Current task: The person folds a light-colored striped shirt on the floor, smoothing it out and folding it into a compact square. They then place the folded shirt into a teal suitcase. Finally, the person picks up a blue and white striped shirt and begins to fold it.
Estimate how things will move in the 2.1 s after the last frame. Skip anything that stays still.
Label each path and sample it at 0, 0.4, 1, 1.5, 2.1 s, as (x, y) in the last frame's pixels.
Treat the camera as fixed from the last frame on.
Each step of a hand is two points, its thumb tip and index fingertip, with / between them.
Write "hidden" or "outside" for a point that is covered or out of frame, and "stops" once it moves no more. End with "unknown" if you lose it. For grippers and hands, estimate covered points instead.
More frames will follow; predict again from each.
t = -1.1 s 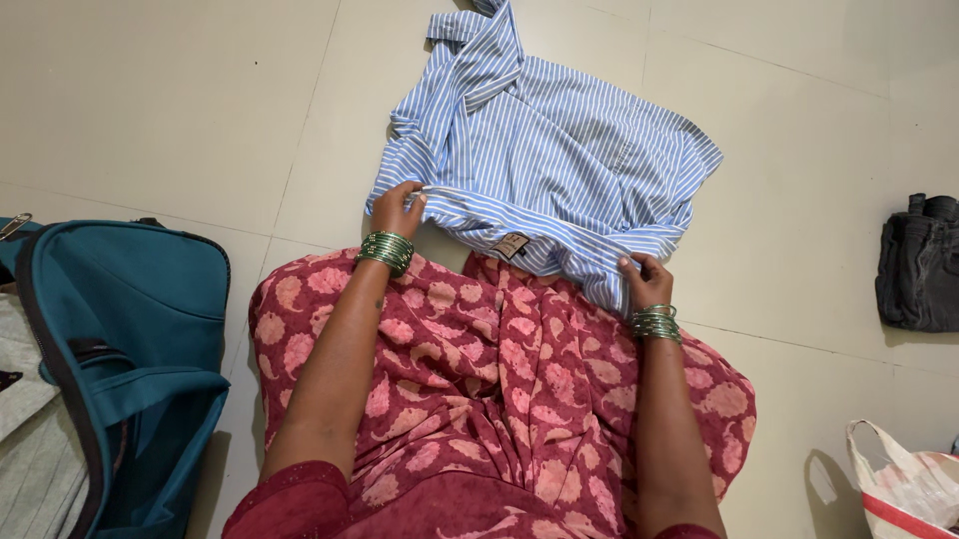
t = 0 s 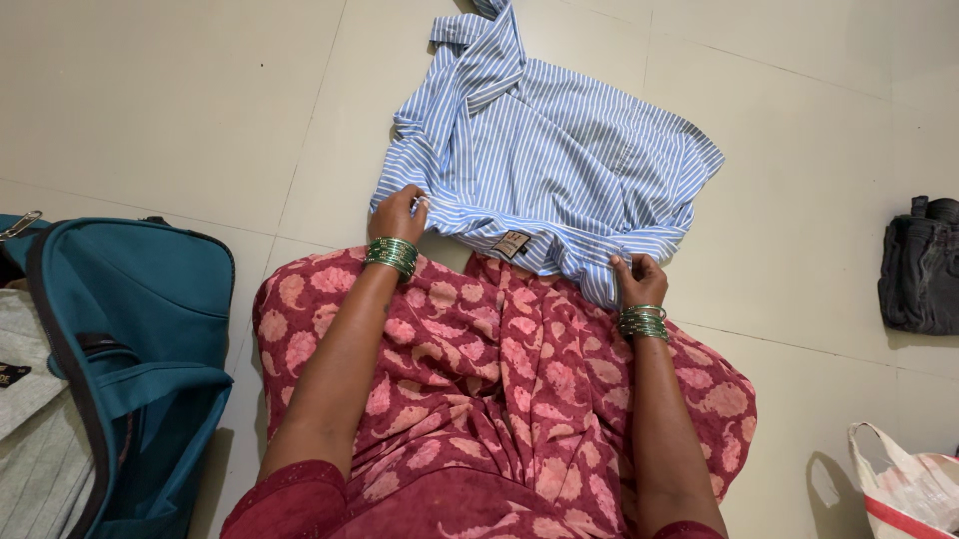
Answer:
left hand: (426, 202)/(421, 196) (438, 210)/(431, 204) (478, 239)/(471, 236) (509, 264)/(512, 252) (511, 264)/(513, 251)
right hand: (615, 257)/(622, 264) (592, 261)/(597, 259) (571, 263)/(580, 260) (523, 265)/(530, 259) (526, 267)/(533, 263)

